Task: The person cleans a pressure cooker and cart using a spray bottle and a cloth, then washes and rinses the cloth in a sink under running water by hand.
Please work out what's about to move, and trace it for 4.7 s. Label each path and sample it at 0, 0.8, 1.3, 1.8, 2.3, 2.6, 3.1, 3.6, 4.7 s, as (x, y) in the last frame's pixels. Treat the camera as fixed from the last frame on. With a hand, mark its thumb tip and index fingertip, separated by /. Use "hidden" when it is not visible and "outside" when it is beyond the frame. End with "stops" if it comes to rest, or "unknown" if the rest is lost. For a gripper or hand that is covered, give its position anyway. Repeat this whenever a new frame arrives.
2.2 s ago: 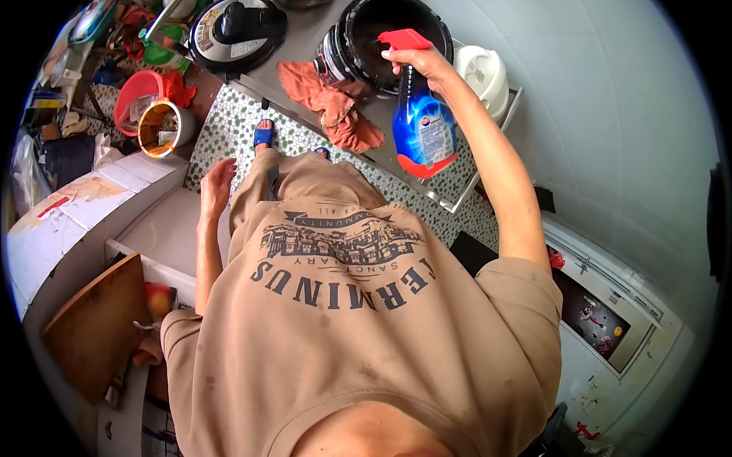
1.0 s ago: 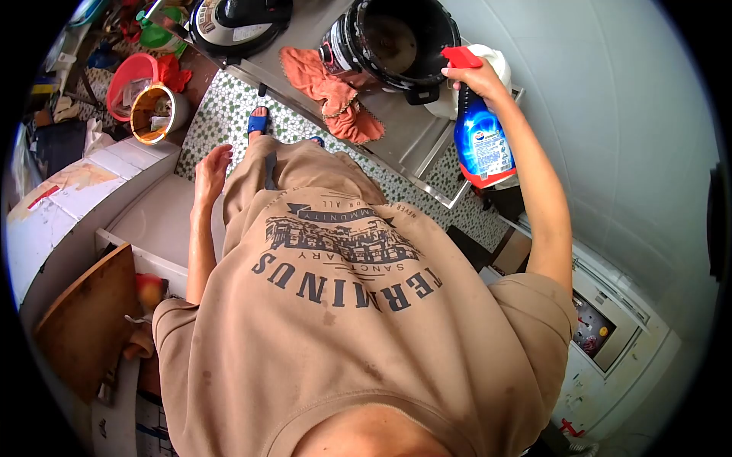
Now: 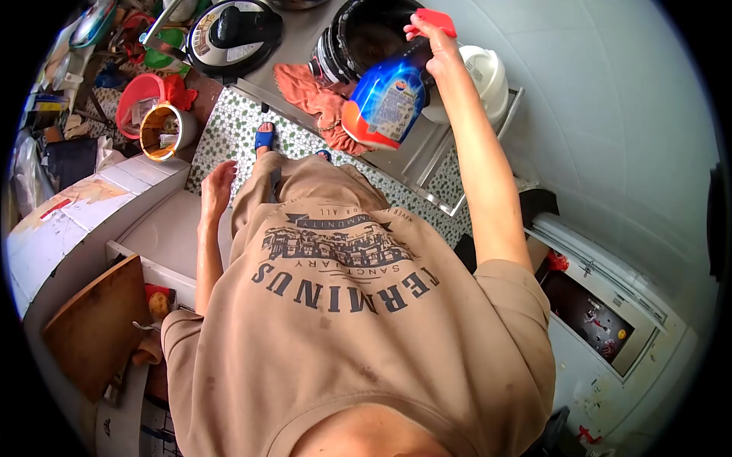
blue spray bottle with red trigger: (391, 94) (372, 132) (349, 139) (361, 154) (365, 160) (378, 156) (405, 142) (436, 108) (443, 54)
left hand: (229, 171)/(233, 163) (233, 170)/(235, 162) (239, 176)/(242, 169) (236, 178)/(239, 170) (236, 170)/(241, 161) (236, 169)/(241, 161) (232, 172)/(237, 163) (232, 183)/(236, 174) (204, 161)/(206, 154)
right hand: (413, 14)/(414, 18) (336, 86)/(343, 67) (319, 90)/(333, 80) (346, 124)/(359, 103) (354, 117)/(366, 110) (384, 112)/(394, 105) (428, 89)/(431, 84) (444, 48)/(447, 45) (395, 2)/(403, 1)

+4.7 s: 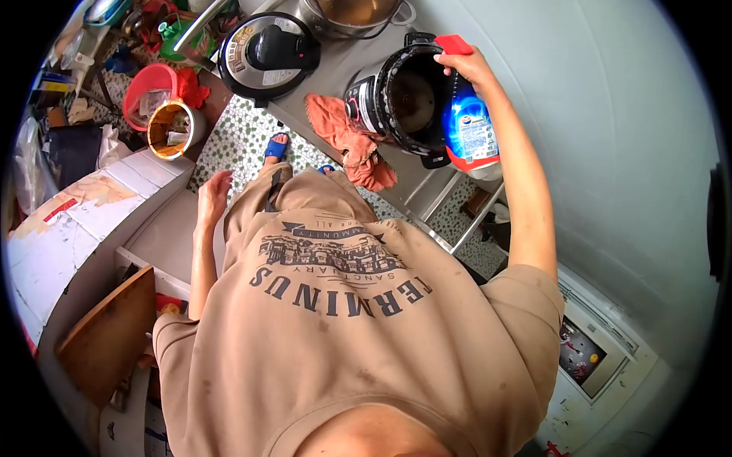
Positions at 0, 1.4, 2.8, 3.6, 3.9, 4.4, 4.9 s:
blue spray bottle with red trigger: (468, 117) (388, 204) (369, 172) (380, 203) (374, 206) (374, 190) (367, 191)
left hand: (227, 180)/(229, 173) (276, 175)/(280, 163) (372, 178)/(364, 133) (377, 214)/(378, 173) (370, 213)/(373, 177) (340, 206)/(342, 188) (310, 204)/(312, 195)
right hand: (435, 59)/(441, 57) (368, 167)/(381, 147) (346, 120)/(367, 111) (367, 160)/(382, 154) (367, 170)/(383, 157) (368, 152)/(380, 144) (360, 154)/(369, 148)

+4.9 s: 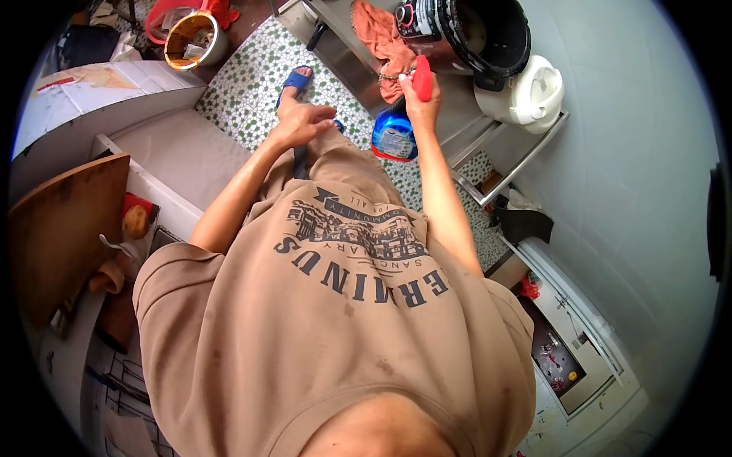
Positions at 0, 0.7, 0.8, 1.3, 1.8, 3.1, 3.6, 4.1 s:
blue spray bottle with red trigger: (399, 123) (402, 101) (392, 91) (331, 43) (340, 51) (368, 79) (387, 94) (492, 141)
left hand: (328, 122)/(333, 114) (376, 102)/(388, 54) (392, 93)/(401, 37) (378, 30)/outside (381, 20)/(387, 12) (425, 82)/(433, 57) (435, 98)/(449, 79) (516, 166)/(526, 150)
right hand: (401, 78)/(413, 75) (409, 48)/(430, 50) (391, 39)/(420, 36) (361, 66)/(396, 49) (374, 152)/(376, 149) (373, 172)/(369, 169) (395, 183)/(392, 176) (394, 193)/(392, 187)

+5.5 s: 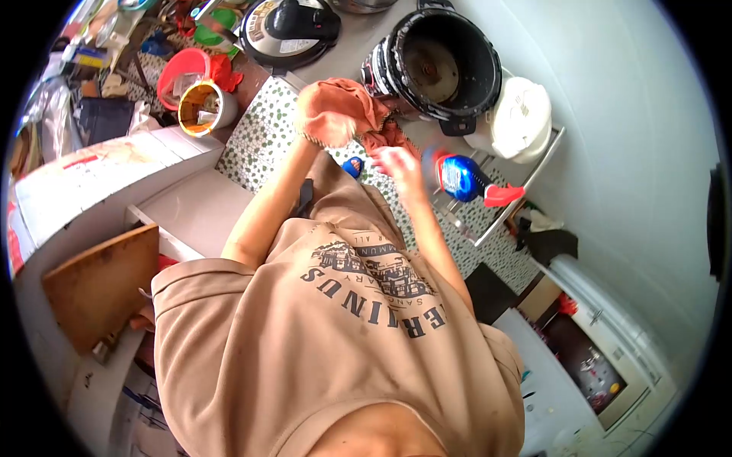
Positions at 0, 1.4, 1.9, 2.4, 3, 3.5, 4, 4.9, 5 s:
orange cloth: (345, 114) (388, 42) (364, 48) (338, 80) (397, 145) (432, 190) (448, 195) (445, 51) (436, 38)
black and steel pressure cooker: (432, 69) (436, 82) (434, 77) (433, 82) (438, 84) (438, 84) (424, 91) (389, 57) (386, 59)
left hand: (354, 113)/(350, 87) (410, 35)/(410, 35) (390, 47)/(398, 43) (353, 112)/(360, 106) (411, 177)/(424, 167) (472, 159)/(512, 134) (419, 148)/(459, 126) (346, 103)/(390, 56) (343, 106)/(384, 58)
right hand: (385, 154)/(381, 154) (463, 150)/(462, 144) (466, 144)/(461, 138) (470, 146)/(463, 142) (459, 162)/(429, 153) (451, 194)/(443, 178) (469, 193)/(463, 181) (440, 43)/(445, 34) (416, 40)/(415, 32)

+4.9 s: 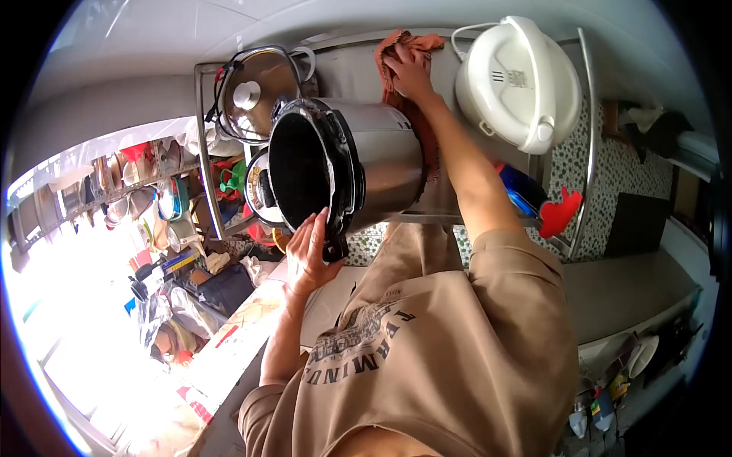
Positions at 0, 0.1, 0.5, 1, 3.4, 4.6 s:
orange cloth: (403, 71) (385, 67) (407, 100) (448, 183) (375, 283) (393, 197)
black and steel pressure cooker: (347, 166) (346, 169) (344, 169) (354, 164) (361, 192) (353, 186)
left hand: (339, 254)/(322, 208) (340, 256)/(322, 211) (341, 252)/(317, 209) (352, 238)/(336, 192) (368, 282)/(375, 264) (403, 178)/(388, 171)
right hand: (389, 73)/(382, 62) (370, 90)/(363, 84) (411, 114)/(404, 106) (473, 174)/(464, 166) (362, 315)/(356, 306) (408, 220)/(406, 214)

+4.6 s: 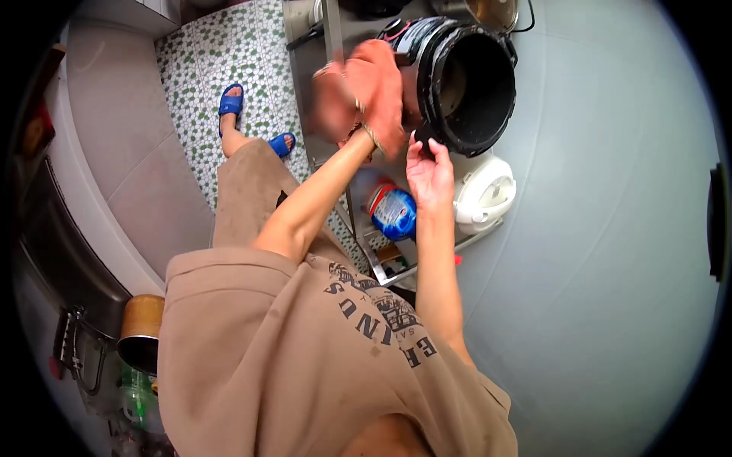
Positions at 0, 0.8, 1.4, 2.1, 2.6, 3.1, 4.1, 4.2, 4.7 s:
orange cloth: (364, 96) (379, 70) (403, 52) (298, 81) (272, 139) (366, 118) (364, 96) (376, 73) (365, 75)
black and steel pressure cooker: (454, 86) (457, 88) (462, 93) (437, 94) (440, 91) (445, 101) (451, 105) stops
left hand: (398, 110)/(399, 92) (412, 61)/(415, 52) (454, 31)/(457, 25) (305, 70)/(318, 55) (228, 101)/(259, 111) (362, 101)/(364, 90) (388, 96)/(395, 80) (408, 103)/(411, 90) (421, 84)/(418, 68)
right hand: (431, 141)/(428, 135) (436, 149)/(429, 144) (438, 148)/(433, 147) (449, 170)/(444, 153) (472, 169)/(470, 159) (468, 165)/(460, 152) (476, 165)/(467, 155) stops

